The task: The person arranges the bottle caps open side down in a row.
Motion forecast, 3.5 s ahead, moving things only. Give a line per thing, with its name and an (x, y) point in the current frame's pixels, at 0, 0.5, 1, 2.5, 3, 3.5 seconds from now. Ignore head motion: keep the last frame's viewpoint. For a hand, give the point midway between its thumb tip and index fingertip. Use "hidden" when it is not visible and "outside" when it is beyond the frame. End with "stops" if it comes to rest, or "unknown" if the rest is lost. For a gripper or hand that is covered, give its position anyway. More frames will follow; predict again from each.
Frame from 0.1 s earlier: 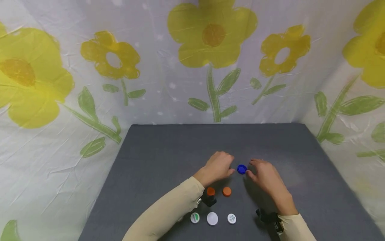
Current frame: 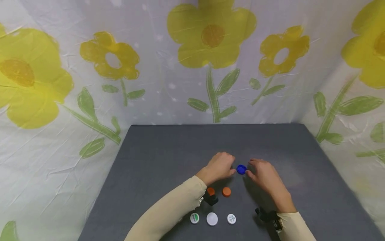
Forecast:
large blue bottle cap: (241, 169) (241, 169) (240, 168) (212, 172) (205, 170) (209, 166)
left hand: (230, 168) (232, 170) (232, 169) (207, 172) (199, 174) (200, 169)
right hand: (244, 168) (242, 171) (241, 169) (210, 173) (207, 171) (207, 168)

